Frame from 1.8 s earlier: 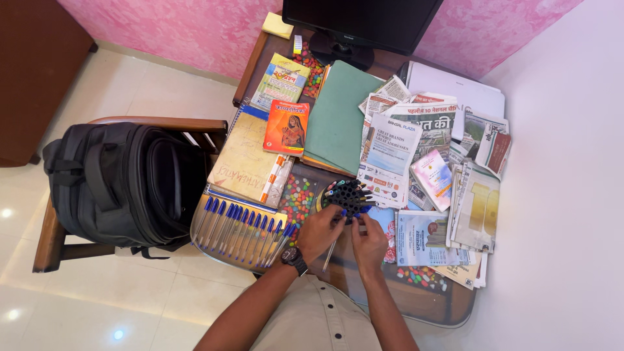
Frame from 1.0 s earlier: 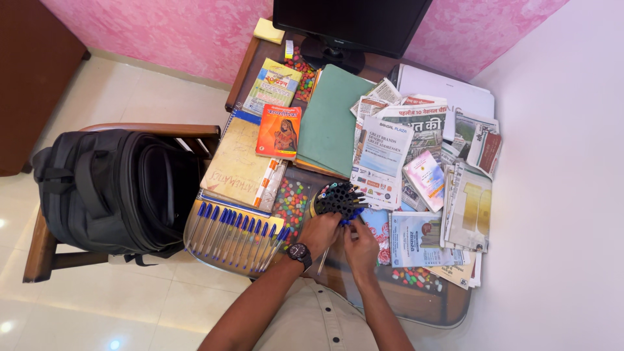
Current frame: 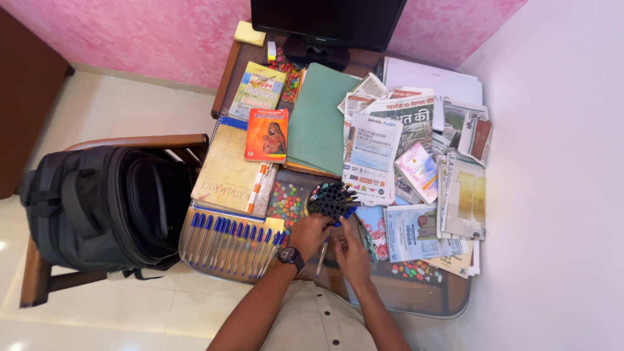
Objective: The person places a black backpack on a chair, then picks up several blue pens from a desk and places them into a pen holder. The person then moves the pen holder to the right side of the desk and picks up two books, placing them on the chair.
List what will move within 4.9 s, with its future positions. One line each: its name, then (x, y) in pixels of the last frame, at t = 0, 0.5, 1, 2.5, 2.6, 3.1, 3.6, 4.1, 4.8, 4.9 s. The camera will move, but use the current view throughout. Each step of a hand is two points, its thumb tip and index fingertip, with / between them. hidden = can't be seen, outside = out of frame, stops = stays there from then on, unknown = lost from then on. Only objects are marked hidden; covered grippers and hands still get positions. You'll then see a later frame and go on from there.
blue-capped clear pen: (323, 254) (323, 254) (323, 253) (346, 216) (342, 217) (333, 217) hidden hidden hidden hidden
blue-capped clear pen: (272, 253) (283, 241) (283, 248) (268, 245) (269, 245) (305, 224) (323, 218) (326, 221) hidden hidden
left hand: (331, 228)/(331, 222) (301, 236)/(295, 232) (284, 254)/(281, 243) (276, 246)/(279, 236) (282, 244)/(280, 235) (316, 223)/(312, 213) (325, 221)/(324, 212) (321, 228)/(323, 222) (254, 255)/(251, 249) (257, 256)/(253, 247)
right hand: (336, 241)/(343, 217) (339, 242)/(359, 227) (326, 259)/(328, 238) (345, 218)/(352, 205) (341, 220)/(347, 206) (332, 228)/(333, 221) (333, 227)/(333, 220) (332, 226)/(328, 220) (328, 220)/(327, 218) (327, 222)/(324, 218)

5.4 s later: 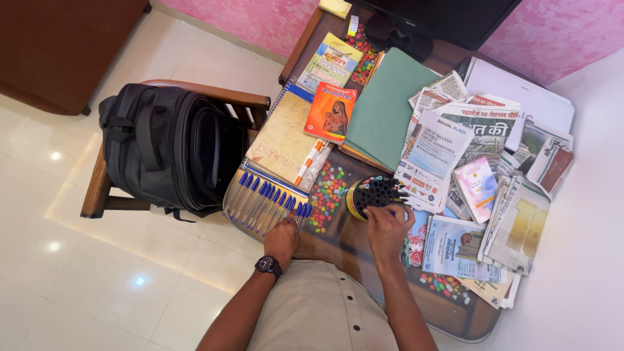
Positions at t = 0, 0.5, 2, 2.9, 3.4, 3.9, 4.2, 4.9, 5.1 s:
blue-capped clear pen: (299, 226) (298, 224) (344, 232) (377, 211) (367, 210) hidden hidden hidden hidden
blue-capped clear pen: (294, 219) (294, 219) (294, 219) (295, 220) (297, 218) (324, 216) (333, 212) (339, 211) (349, 210)
left hand: (297, 235)/(292, 229) (292, 235)/(293, 238) (338, 239)/(336, 235) (292, 223)/(293, 219) (293, 221)/(296, 221) (330, 218)/(331, 206) (333, 217)/(334, 208) (337, 216)/(339, 208) (347, 215)/(350, 205)
right hand: (367, 210)/(369, 209) (368, 213)/(367, 210) (363, 220)/(365, 206) (372, 205)/(380, 204) (360, 209)/(363, 204) (361, 207)/(364, 203) (356, 209)/(358, 205) (357, 214)/(363, 200) (365, 210)/(371, 191)

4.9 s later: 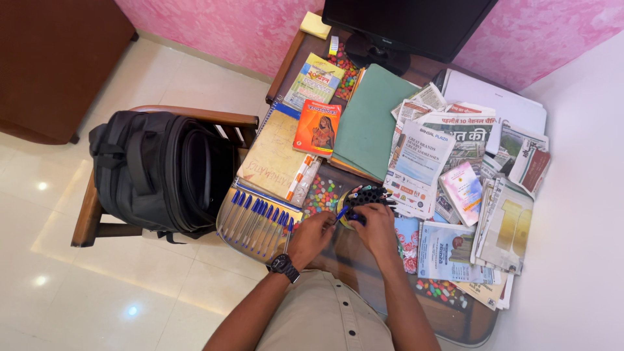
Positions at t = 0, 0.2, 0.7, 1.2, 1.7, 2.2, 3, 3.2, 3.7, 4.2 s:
blue-capped clear pen: (333, 221) (343, 220) (369, 209) (371, 210) (364, 214) (364, 213) (361, 218) (367, 217) hidden hidden
blue-capped clear pen: (284, 239) (284, 239) (284, 239) (284, 239) (284, 239) (284, 239) (290, 231) (292, 230) (295, 234) (326, 239)
left hand: (332, 227)/(334, 218) (342, 224)/(344, 215) (337, 217)/(335, 205) (331, 241)/(330, 230) (339, 239)/(336, 230) (338, 243)/(337, 235) (303, 242)/(296, 237) (300, 240)/(293, 236) (293, 232)/(292, 234) (311, 244)/(307, 236)
right hand: (351, 223)/(356, 210) (358, 219)/(363, 200) (377, 209)/(382, 201) (367, 207)/(372, 198) (360, 214)/(365, 206) (358, 212)/(363, 208) (352, 218)/(359, 208) (359, 220)/(367, 209) (320, 252)/(320, 249) (328, 249)/(331, 236)

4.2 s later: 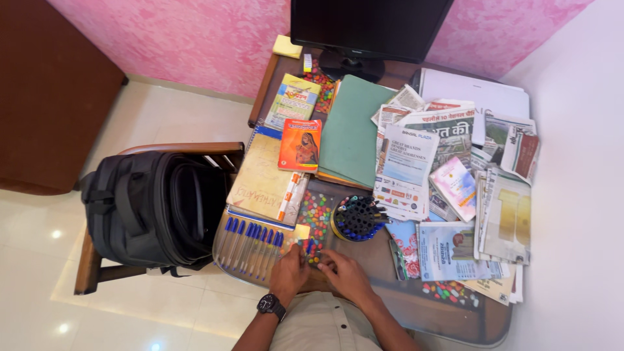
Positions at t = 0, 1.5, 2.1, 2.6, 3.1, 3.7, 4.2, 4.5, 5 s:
blue-capped clear pen: (308, 258) (362, 216) (344, 211) (337, 217) (338, 221) hidden hidden hidden hidden
blue-capped clear pen: (275, 257) (275, 257) (275, 257) (275, 257) (268, 250) (292, 254) (328, 247) (344, 238) (362, 211)
left hand: (305, 262)/(300, 255) (319, 256)/(317, 233) (334, 251)/(332, 214) (332, 253)/(333, 217) (288, 250)/(285, 246) (292, 261)/(287, 258) (325, 262)/(320, 256) (341, 252)/(335, 245) (336, 245)/(333, 233)
right hand: (321, 266)/(324, 253) (379, 220)/(384, 213) (346, 217)/(344, 207) (344, 213)/(341, 209) (346, 220)/(348, 212) (313, 264)/(313, 258) (332, 248)/(337, 231) (348, 233)/(356, 219) (371, 209)/(377, 201)

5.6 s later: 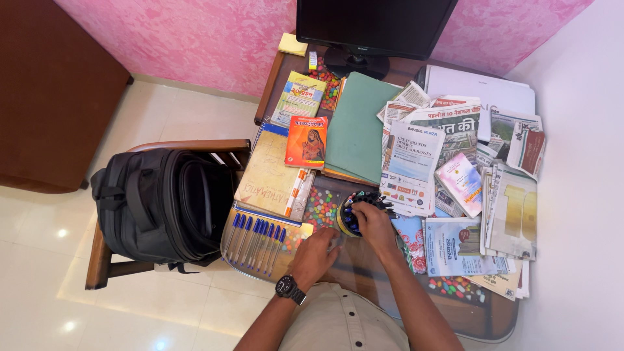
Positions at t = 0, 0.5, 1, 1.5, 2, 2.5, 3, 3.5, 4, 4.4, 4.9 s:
blue-capped clear pen: (355, 211) (350, 209) (366, 205) hidden hidden hidden hidden hidden hidden hidden hidden
blue-capped clear pen: (276, 253) (276, 253) (276, 253) (282, 241) (287, 249) (332, 245) (378, 220) (370, 208) (369, 201) (356, 212) (357, 216)
blue-capped clear pen: (270, 252) (270, 252) (270, 252) (270, 252) (270, 252) (270, 252) (270, 252) (276, 239) (275, 240) (275, 241) (279, 247)
left hand: (339, 248)/(336, 236) (335, 250)/(331, 238) (330, 247)/(327, 236) (288, 251)/(282, 242) (287, 250)/(287, 248) (333, 247)/(332, 238) (338, 241)/(337, 238) (284, 255)/(279, 244) (275, 254)/(271, 241) (273, 253)/(271, 243) (276, 251)/(274, 247)
right hand: (354, 210)/(354, 205) (356, 210)/(350, 205) (369, 213)/(369, 203) (335, 245)/(334, 236) (329, 254)/(328, 247) (344, 239)/(343, 222) (393, 210)/(399, 198) (378, 203)/(385, 196) (371, 197)/(381, 191) (357, 216)/(354, 209) (358, 216)/(360, 213)

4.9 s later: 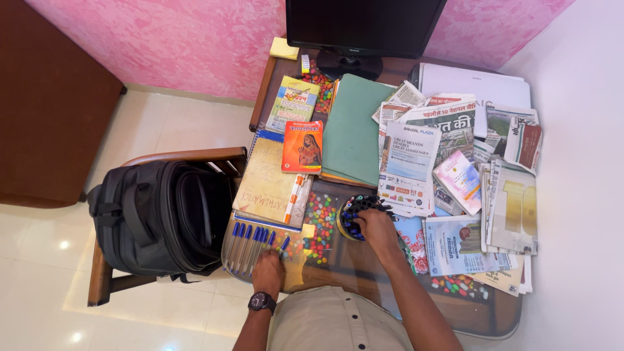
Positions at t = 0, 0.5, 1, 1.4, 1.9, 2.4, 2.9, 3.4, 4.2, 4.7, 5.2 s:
blue-capped clear pen: (279, 254) (306, 252) (382, 214) (356, 209) (358, 211) (359, 210) (371, 201) (379, 205) (372, 206) (368, 211) (363, 211)
left hand: (277, 259)/(274, 255) (306, 258)/(306, 250) (346, 229)/(346, 217) (347, 218)/(348, 212) (348, 214)/(348, 211) (352, 219)/(349, 212) (348, 220)/(351, 208) (342, 215)/(347, 206) (351, 210)/(351, 205) (346, 218)/(348, 209) (346, 216)/(349, 202)
right hand: (356, 220)/(359, 216) (360, 231)/(360, 220) (387, 212)/(382, 203) (353, 215)/(354, 202) (361, 216)/(357, 198) (360, 218)/(358, 197) (373, 202)/(373, 194) (382, 206)/(385, 197) (372, 206)/(375, 196) (366, 213)/(368, 203) (365, 216)/(365, 203)

